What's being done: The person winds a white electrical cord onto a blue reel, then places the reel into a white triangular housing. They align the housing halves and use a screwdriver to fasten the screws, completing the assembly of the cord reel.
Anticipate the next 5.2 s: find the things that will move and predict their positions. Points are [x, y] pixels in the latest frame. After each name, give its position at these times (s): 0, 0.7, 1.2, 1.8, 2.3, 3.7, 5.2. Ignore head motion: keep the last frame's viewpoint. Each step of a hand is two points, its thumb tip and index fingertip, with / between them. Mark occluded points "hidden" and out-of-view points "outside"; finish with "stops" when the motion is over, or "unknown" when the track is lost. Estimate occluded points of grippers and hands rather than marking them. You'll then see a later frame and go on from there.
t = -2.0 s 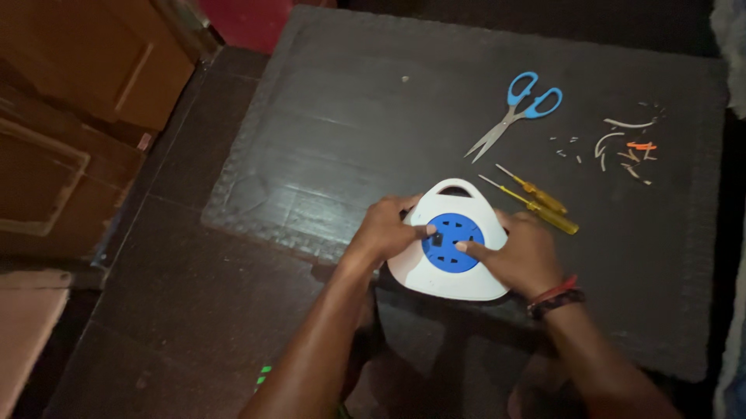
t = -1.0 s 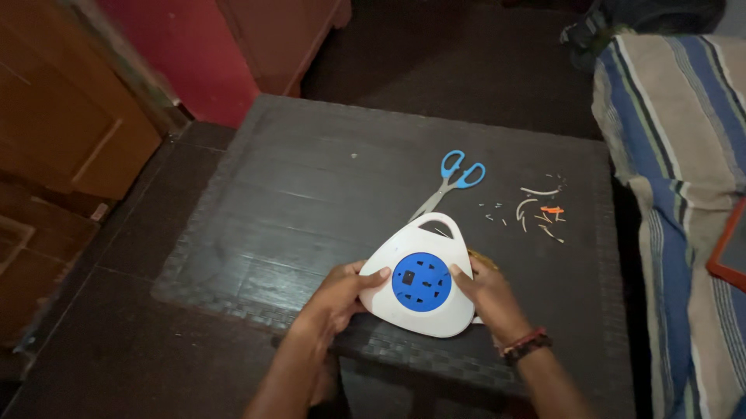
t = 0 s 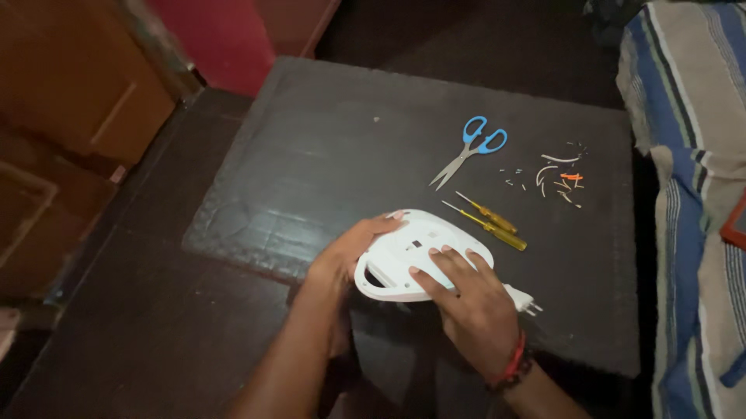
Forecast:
white triangular cord reel housing with blue socket: [422, 255] [507, 259] [521, 246] [527, 260] [582, 302] [582, 302] [607, 250]
long yellow screwdriver: [492, 229] [492, 229] [492, 229] [461, 212] [444, 222] [422, 231] [488, 203]
left hand: [400, 210]/[421, 225] [489, 237]/[488, 203] [493, 248]/[485, 247] [479, 249]/[459, 215] [459, 261]/[435, 217] [459, 271]/[433, 226] [527, 261]/[525, 259]
right hand: [442, 290]/[418, 265] [539, 257]/[542, 232] [554, 241]/[546, 243] [545, 238]/[561, 221] [521, 226]/[540, 198] [505, 216]/[508, 213] [547, 246]/[541, 246]

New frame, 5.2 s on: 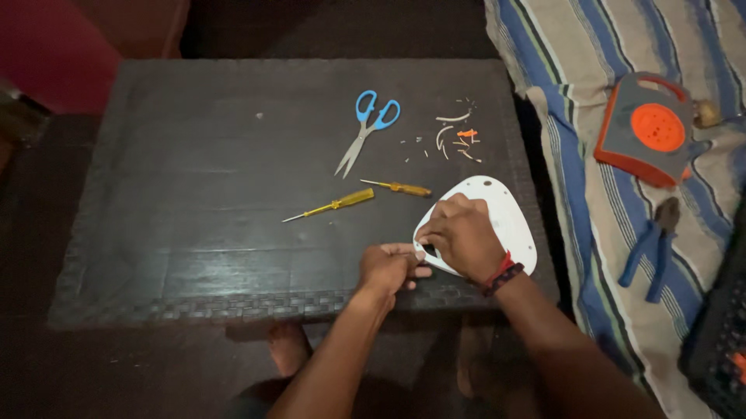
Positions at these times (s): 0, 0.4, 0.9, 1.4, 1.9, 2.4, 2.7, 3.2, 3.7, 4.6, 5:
white triangular cord reel housing with blue socket: [485, 229] [482, 233] [479, 235] [482, 238] [480, 243] [474, 259] [479, 258] [461, 270] [461, 272] [458, 272] [454, 273]
short amber screwdriver: [399, 187] [399, 187] [399, 187] [399, 187] [399, 187] [402, 208] [407, 215] [418, 211] [436, 234] [409, 244] [407, 248]
left hand: [421, 253]/[419, 251] [416, 256]/[416, 255] [413, 259]/[412, 256] [406, 257]/[414, 260] [411, 256]/[416, 259] [409, 258]/[410, 264] [409, 266]/[408, 264] [407, 275]/[401, 264] [402, 277]/[400, 270] [388, 282]/[388, 277] [383, 284]/[384, 279]
right hand: [426, 238]/[421, 238] [415, 246]/[410, 245] [416, 246]/[412, 247] [417, 253]/[415, 255] [416, 247]/[414, 248] [421, 207]/[417, 201] [413, 220]/[415, 212] [421, 219]/[421, 205] [435, 224]/[429, 217] [401, 248]/[401, 222] [391, 254]/[405, 227]

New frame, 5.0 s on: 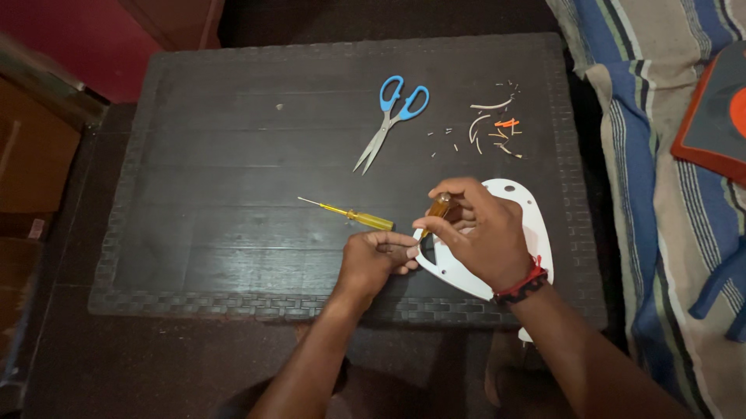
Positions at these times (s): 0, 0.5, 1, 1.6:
short amber screwdriver: [435, 215] [433, 214] [427, 212] [411, 229]
right hand: [419, 221]/[434, 192] [416, 222]/[435, 192] [411, 225]/[410, 172] [412, 237]/[395, 206]

